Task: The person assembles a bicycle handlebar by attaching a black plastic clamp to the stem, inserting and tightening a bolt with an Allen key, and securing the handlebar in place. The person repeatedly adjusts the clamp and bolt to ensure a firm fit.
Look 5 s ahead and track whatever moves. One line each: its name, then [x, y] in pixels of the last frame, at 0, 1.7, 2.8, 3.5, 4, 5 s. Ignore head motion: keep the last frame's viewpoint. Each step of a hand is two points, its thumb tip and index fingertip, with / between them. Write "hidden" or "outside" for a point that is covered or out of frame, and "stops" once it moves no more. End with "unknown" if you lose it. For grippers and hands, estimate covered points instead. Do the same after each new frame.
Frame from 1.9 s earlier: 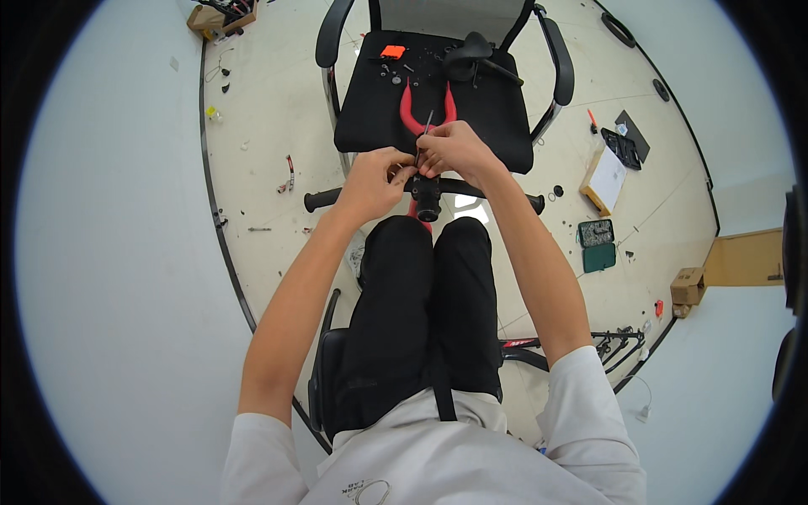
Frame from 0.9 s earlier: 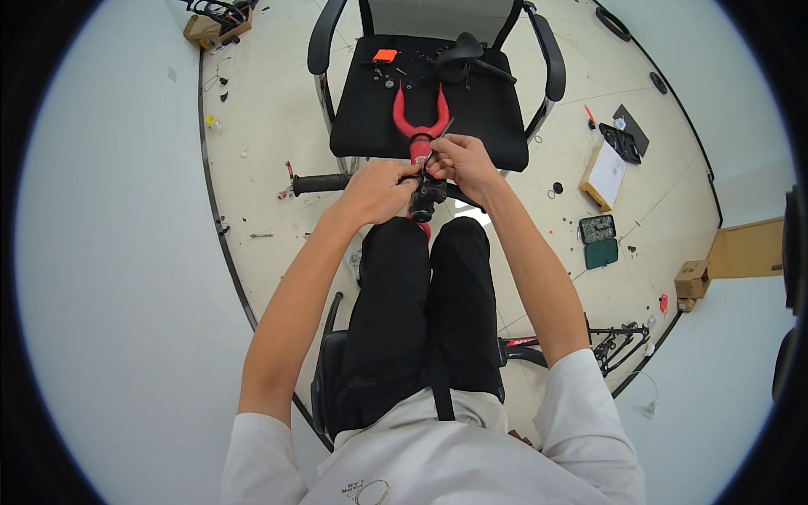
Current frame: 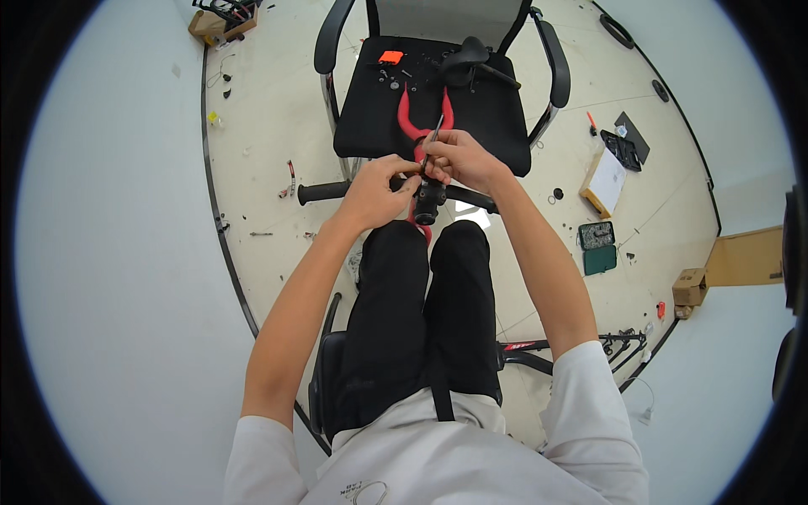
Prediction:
black L-shaped Allen key: [432, 143] [410, 164] [390, 183] [408, 163] [416, 205] [432, 209]
left hand: [417, 180]/[419, 171] [400, 156]/[405, 136] [390, 216]/[378, 199] [412, 152]/[400, 153] [412, 202]/[408, 212] [443, 224]/[445, 245]
right hand: [424, 145]/[424, 152] [432, 195]/[460, 187] [431, 201]/[462, 200] [430, 205]/[465, 204] stops

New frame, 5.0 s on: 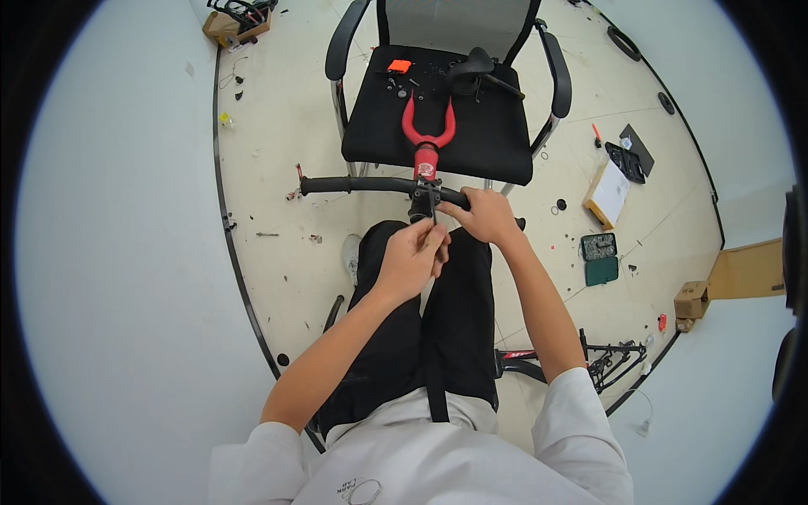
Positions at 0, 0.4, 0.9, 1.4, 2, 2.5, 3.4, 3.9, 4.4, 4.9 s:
black L-shaped Allen key: [433, 212] [412, 218] [415, 216] [431, 215] [442, 214] [455, 211] [401, 183] [412, 203] [465, 205] [462, 179]
left hand: [443, 227]/[445, 247] [417, 236]/[422, 255] [423, 233]/[426, 253] [441, 232]/[442, 251] [456, 215]/[465, 236] [468, 211]/[478, 228] [383, 185]/[372, 188] [403, 216]/[384, 226] [445, 210]/[451, 195] [432, 192]/[427, 187]
right hand: [438, 208]/[469, 211] [441, 209]/[469, 211] [440, 209]/[468, 211] [443, 210]/[472, 210] [434, 193]/[438, 190] [437, 194]/[441, 194] [431, 200]/[437, 198] [444, 206]/[440, 199] [475, 204]/[473, 208] [475, 183]/[477, 177]

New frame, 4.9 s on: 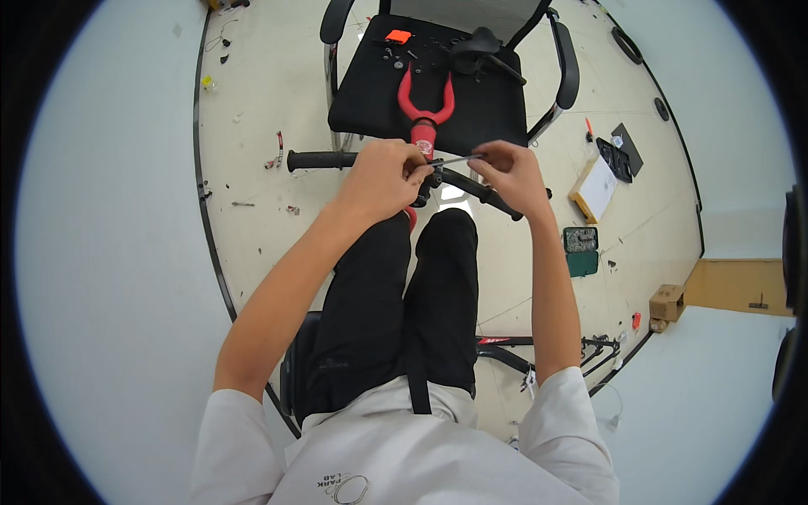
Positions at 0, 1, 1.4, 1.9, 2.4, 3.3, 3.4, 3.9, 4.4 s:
black L-shaped Allen key: [457, 159] [461, 175] [459, 183] [454, 187] [444, 190] [466, 180] [464, 166] hidden hidden
left hand: [426, 170]/[421, 164] [446, 175]/[447, 168] [445, 176]/[450, 170] [440, 179]/[444, 174] [426, 177]/[442, 170] [436, 182]/[437, 170] [436, 184]/[438, 171] [341, 209]/[344, 201] [437, 198]/[440, 179]
right hand: [472, 164]/[474, 159] [473, 181]/[476, 179] [468, 193]/[473, 196] [460, 201]/[468, 202] [440, 202]/[451, 209] [488, 190]/[484, 185] [485, 162]/[479, 160] [387, 194]/[379, 183] [526, 243]/[517, 226]

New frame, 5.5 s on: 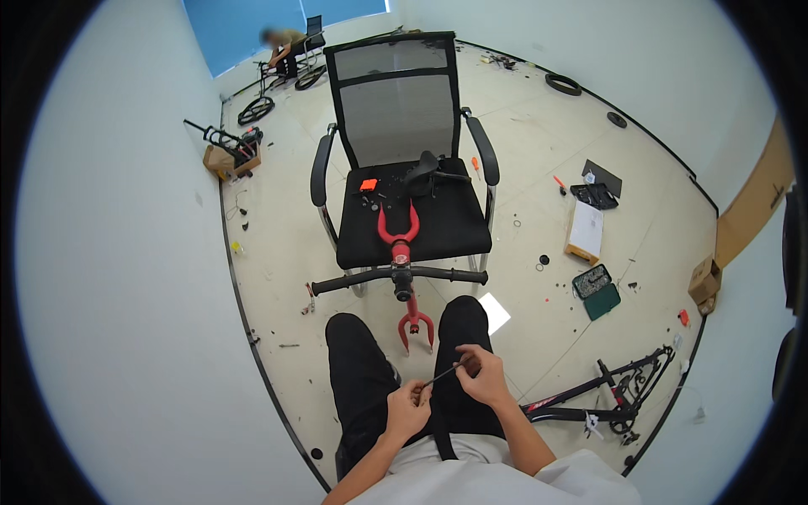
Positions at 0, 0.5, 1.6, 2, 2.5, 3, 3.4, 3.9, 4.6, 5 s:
black L-shaped Allen key: [442, 375] [422, 395] [421, 389] [423, 378] [396, 233] [400, 231] [395, 231] [396, 235] [403, 230] [399, 228]
left hand: [429, 387]/[426, 387] [412, 395]/[411, 391] [424, 398]/[420, 394] [422, 384]/[419, 376] [394, 236]/[397, 230] [396, 239]/[398, 233] [395, 237]/[394, 231] [398, 239]/[397, 233] [400, 235]/[401, 224] [403, 234]/[404, 226]
right hand: [457, 367]/[457, 354] [426, 404]/[428, 399] [430, 409]/[423, 399] [425, 393]/[425, 385] [398, 251]/[397, 246] [400, 254]/[395, 248] [397, 254]/[393, 248] [396, 254]/[392, 248] [399, 252]/[395, 245] [401, 251]/[394, 246]

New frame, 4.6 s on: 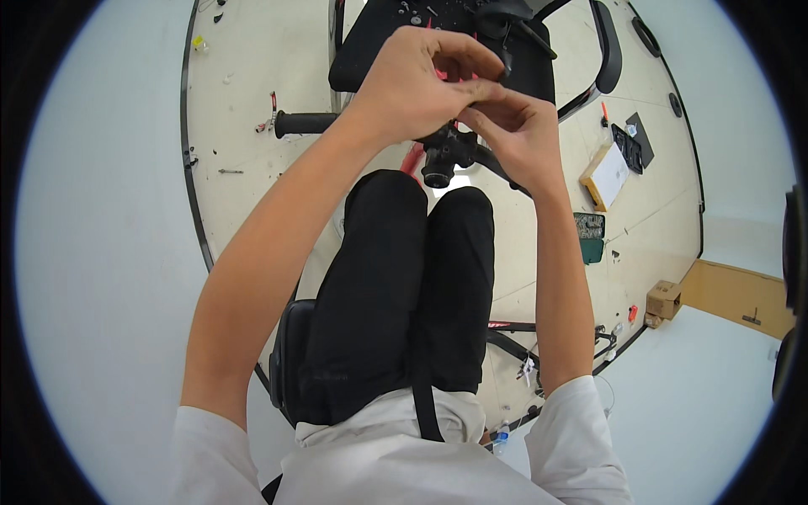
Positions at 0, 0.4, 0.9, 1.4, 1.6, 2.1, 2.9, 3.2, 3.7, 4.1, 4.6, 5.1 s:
black L-shaped Allen key: [494, 81] [487, 73] [498, 69] [512, 93] [518, 99] [513, 95] [514, 108] [525, 93] [514, 96] [509, 94] [501, 90] [482, 105]
left hand: [489, 88]/[496, 71] [494, 88]/[497, 75] [505, 77]/[504, 67] [517, 96]/[518, 85] [516, 100]/[520, 87] [522, 97]/[519, 90] [522, 97]/[530, 88] [530, 100]/[526, 84] [530, 103]/[522, 89] [526, 97]/[524, 89] [518, 90]/[517, 80] [480, 113]/[481, 95]
right hand: [465, 109]/[459, 94] [468, 109]/[457, 94] [481, 103]/[470, 89] [488, 119]/[482, 106] [485, 125]/[480, 113] [490, 116]/[487, 104] [493, 121]/[489, 110] [493, 115]/[495, 104] [491, 115]/[492, 100] [495, 113]/[491, 100] [485, 124]/[478, 108] [462, 130]/[460, 116]

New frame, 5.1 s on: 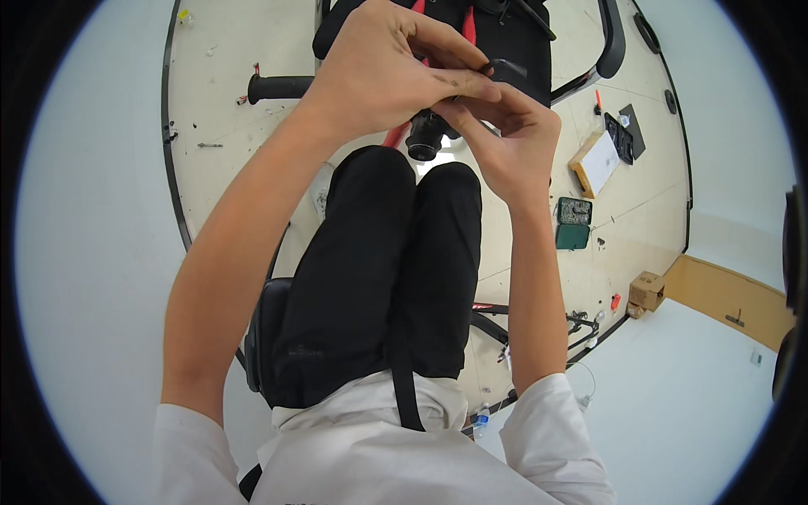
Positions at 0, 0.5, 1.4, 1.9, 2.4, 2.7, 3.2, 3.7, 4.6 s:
black L-shaped Allen key: [477, 76] [467, 65] [475, 67] [480, 61] [513, 84] stops
left hand: [475, 85]/[476, 66] [466, 69]/[471, 49] [483, 78]/[474, 53] [485, 75]/[482, 48] [514, 89]/[512, 69] [516, 99]/[519, 77] [515, 102]/[522, 78] [520, 97]/[516, 68] [509, 86]/[503, 65]
right hand: [454, 102]/[452, 87] [449, 97]/[448, 78] [454, 95]/[456, 83] [457, 94]/[455, 77] [486, 107]/[484, 89] [482, 112]/[479, 97] [485, 110]/[482, 97] [479, 110]/[477, 96] [486, 104]/[482, 87]

